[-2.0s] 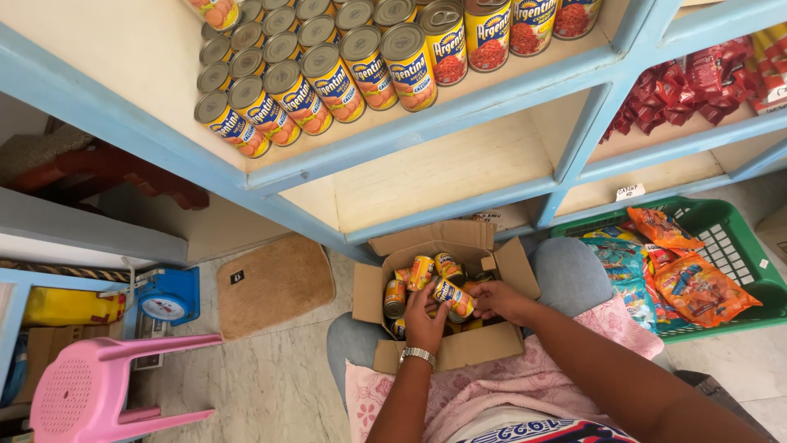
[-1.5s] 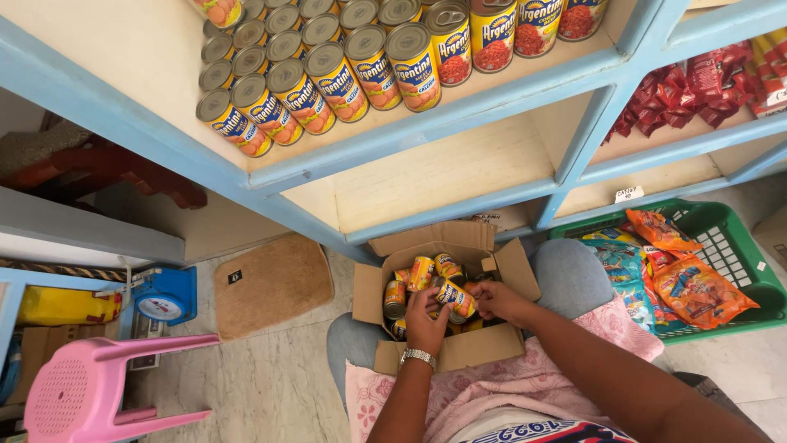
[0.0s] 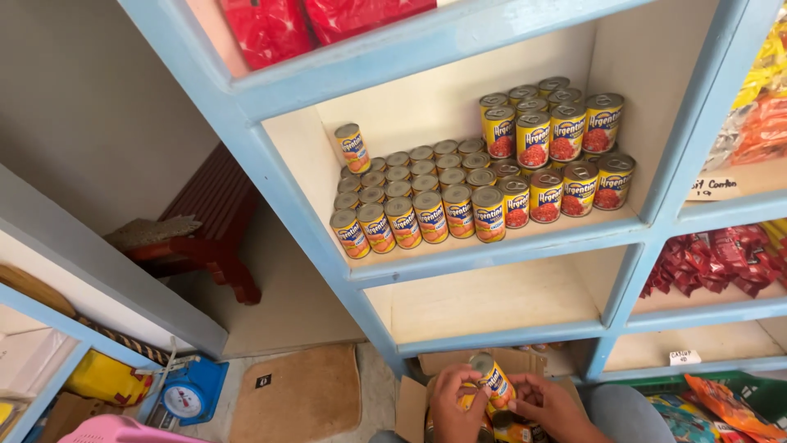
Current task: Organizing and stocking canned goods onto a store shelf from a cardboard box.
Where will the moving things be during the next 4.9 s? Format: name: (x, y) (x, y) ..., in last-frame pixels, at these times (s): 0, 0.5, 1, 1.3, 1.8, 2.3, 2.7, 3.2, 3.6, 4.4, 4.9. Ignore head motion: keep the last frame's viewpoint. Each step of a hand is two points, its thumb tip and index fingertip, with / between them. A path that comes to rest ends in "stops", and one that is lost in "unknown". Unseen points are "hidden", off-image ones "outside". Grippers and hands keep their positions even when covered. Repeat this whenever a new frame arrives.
yellow Argentina meat loaf can: (492, 379) (468, 302) (446, 235) (427, 196) (409, 180) (401, 165) (399, 152) (396, 145) (396, 145) hidden hidden
left hand: (485, 390)/(477, 375) (463, 313)/(456, 298) (440, 248)/(430, 233) (422, 205)/(414, 189) (407, 186)/(401, 170) (393, 164)/(390, 148) (392, 154)/(389, 137) (389, 147)/(387, 129) (391, 148)/(387, 130) (422, 260)/(428, 252) (470, 409)/(467, 396)
right hand: (509, 406)/(504, 384) (487, 329)/(484, 305) (468, 269)/(462, 237) (445, 238)/(442, 193) (435, 211)/(424, 176) (429, 191)/(412, 159) (428, 180)/(411, 150) (418, 175)/(406, 142) (424, 172)/(408, 144) (478, 256)/(446, 227) (522, 400)/(510, 385)

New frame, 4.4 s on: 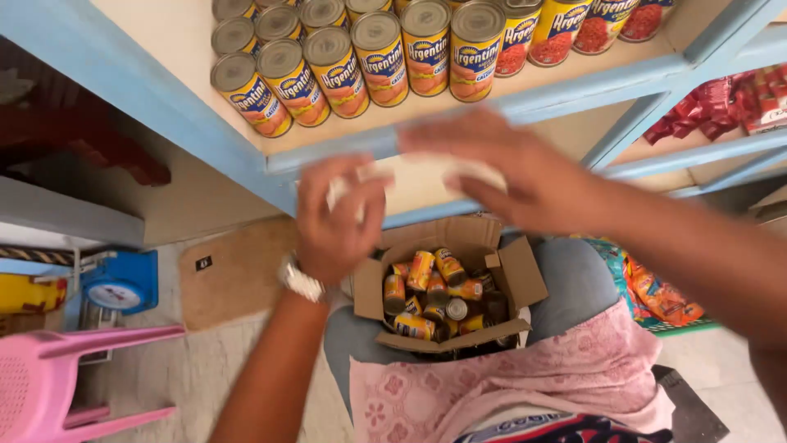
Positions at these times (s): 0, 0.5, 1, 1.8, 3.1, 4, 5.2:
yellow Argentina meat loaf can: hidden hidden hidden (469, 282) (459, 294) (459, 297) (470, 311)
left hand: (374, 187)/(382, 180) (436, 324)/(433, 312) (450, 339)/(443, 303) (480, 313)/(477, 292) (457, 291)/(440, 286) (447, 294)/(437, 299) (469, 322)/(461, 314)
right hand: (455, 182)/(408, 143) (487, 306)/(474, 291) (479, 312)/(475, 289) (478, 299)/(476, 285) (478, 306)/(469, 291) (474, 302)/(475, 300) (482, 313)/(480, 306)

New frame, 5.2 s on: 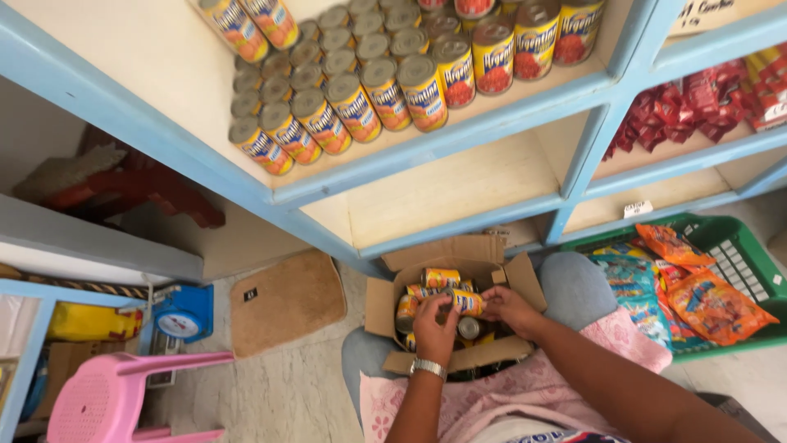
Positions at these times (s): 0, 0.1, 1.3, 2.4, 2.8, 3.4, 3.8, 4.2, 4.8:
yellow Argentina meat loaf can: (465, 302) (467, 304) (433, 205) (348, 71) (341, 46) (341, 33) (343, 23) (341, 20) (340, 15)
left hand: (458, 309)/(449, 301) (458, 311)/(450, 306) (423, 220)/(412, 212) (338, 58)/(328, 53) (333, 31)/(322, 21) (331, 15)/(321, 5) (329, 9)/(319, 3) (333, 3)/outside (327, 6)/outside
right hand: (482, 305)/(481, 298) (484, 307)/(483, 295) (458, 230)/(452, 190) (373, 86)/(367, 50) (371, 70)/(357, 36) (365, 52)/(354, 22) (367, 40)/(358, 14) (373, 47)/(354, 11) (378, 43)/(354, 4)

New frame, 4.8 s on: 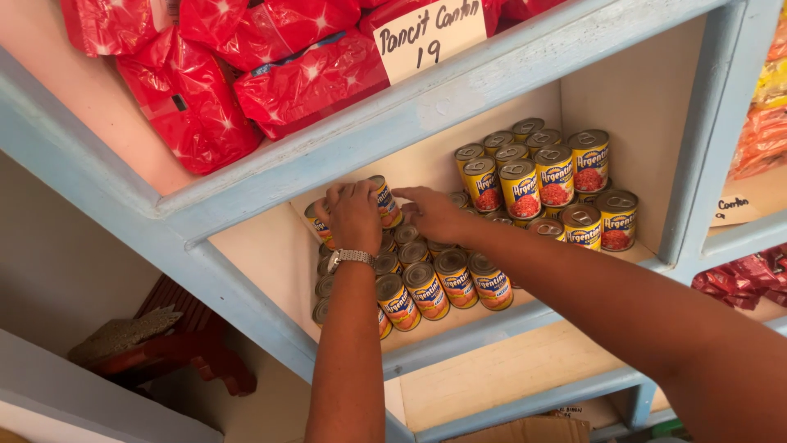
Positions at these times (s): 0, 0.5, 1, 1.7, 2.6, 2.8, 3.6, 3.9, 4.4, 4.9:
left hand: (375, 196)/(373, 189) (417, 285)/(431, 263) outside/(487, 442) outside outside outside outside outside outside outside
right hand: (411, 218)/(393, 192) (466, 267)/(442, 234) outside/(511, 433) outside outside outside outside outside outside outside/(516, 442)

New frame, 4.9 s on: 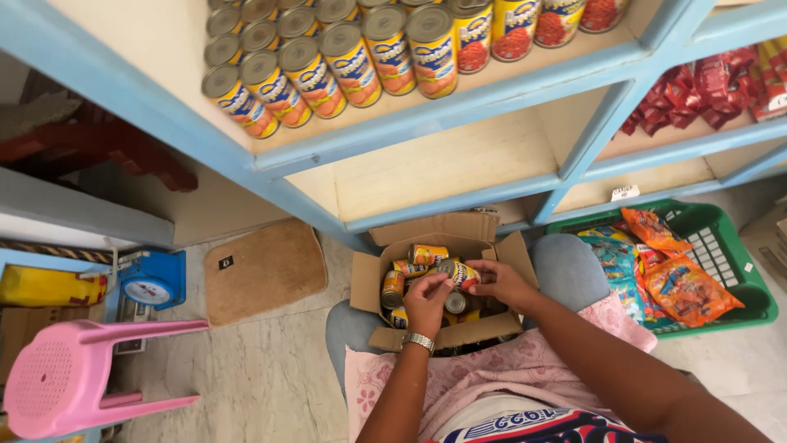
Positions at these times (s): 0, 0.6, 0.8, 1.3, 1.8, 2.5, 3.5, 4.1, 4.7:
yellow and red Argentina corned beef can: (460, 274) (467, 300) (466, 305) (466, 283) (480, 242) (558, 65) outside outside outside
left hand: (449, 282)/(445, 277) (453, 309)/(448, 294) (452, 311)/(448, 299) (451, 284)/(447, 277) (466, 251)/(458, 239) (554, 80)/(546, 66) outside outside outside
right hand: (470, 291)/(463, 266) (476, 312)/(472, 290) (474, 318)/(471, 295) (475, 308)/(471, 278) (489, 275)/(488, 237) (552, 117)/(597, 60) (588, 30)/outside (569, 58)/outside (574, 55)/outside

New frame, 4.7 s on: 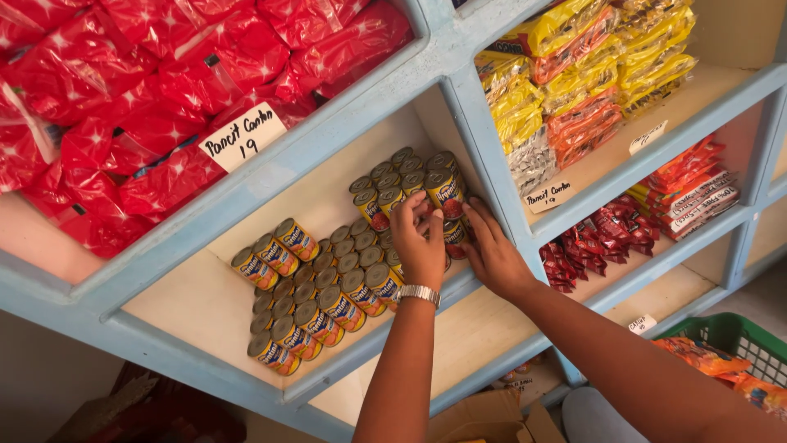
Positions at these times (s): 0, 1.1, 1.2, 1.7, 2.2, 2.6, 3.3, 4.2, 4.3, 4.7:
yellow and red Argentina corned beef can: hidden (458, 440) (458, 440) (458, 440) outside (479, 439) (490, 440) outside stops
left hand: (439, 212)/(426, 195) outside outside outside outside outside outside outside stops
right hand: (466, 246)/(469, 204) (495, 425)/(481, 386) outside/(485, 420) outside outside outside/(499, 441) outside/(502, 438) outside outside outside

